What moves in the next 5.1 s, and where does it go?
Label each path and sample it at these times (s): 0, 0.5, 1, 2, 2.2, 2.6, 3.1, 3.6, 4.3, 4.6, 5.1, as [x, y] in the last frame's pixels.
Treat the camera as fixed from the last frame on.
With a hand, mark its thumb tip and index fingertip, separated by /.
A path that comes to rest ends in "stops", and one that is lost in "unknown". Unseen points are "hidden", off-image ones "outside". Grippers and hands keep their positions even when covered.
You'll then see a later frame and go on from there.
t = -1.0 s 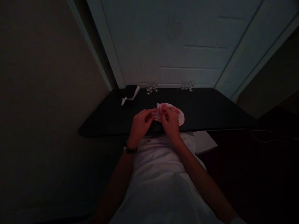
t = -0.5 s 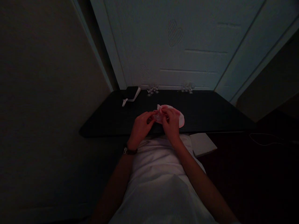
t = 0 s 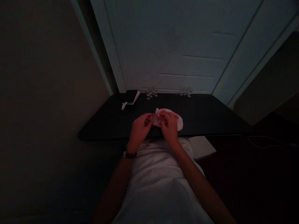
right hand: [164, 121]/[158, 115] [164, 120]/[158, 115] [163, 120]/[159, 115] [163, 120]/[158, 115] [163, 120]/[158, 115] [163, 120]/[157, 116] [162, 120]/[157, 116] [160, 118]/[159, 120] [160, 118]/[159, 120] [160, 118]/[157, 121] [160, 119]/[156, 120]

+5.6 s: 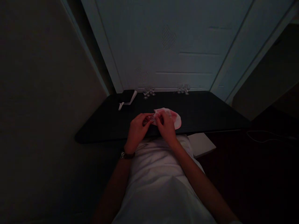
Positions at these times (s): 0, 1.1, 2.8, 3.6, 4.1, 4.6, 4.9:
left hand: [152, 122]/[153, 115] [151, 133]/[151, 128] [148, 133]/[149, 140] [152, 122]/[154, 119] [152, 121]/[154, 118] [152, 121]/[153, 118] [152, 122]/[153, 113]

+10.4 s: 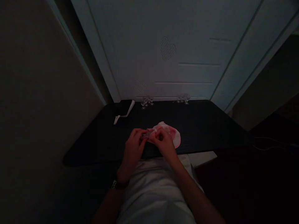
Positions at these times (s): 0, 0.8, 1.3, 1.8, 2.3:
pink and white cloth: [164, 134] [157, 98] [157, 108] stops
tiny clear stemmed glass: [148, 134] [151, 98] [152, 116] stops
left hand: [146, 137]/[149, 133] [152, 99]/[150, 100] [151, 117]/[151, 118] stops
right hand: [152, 135]/[156, 139] [156, 96]/[162, 98] [158, 105]/[159, 112] [157, 105]/[157, 109] [155, 106]/[156, 109]

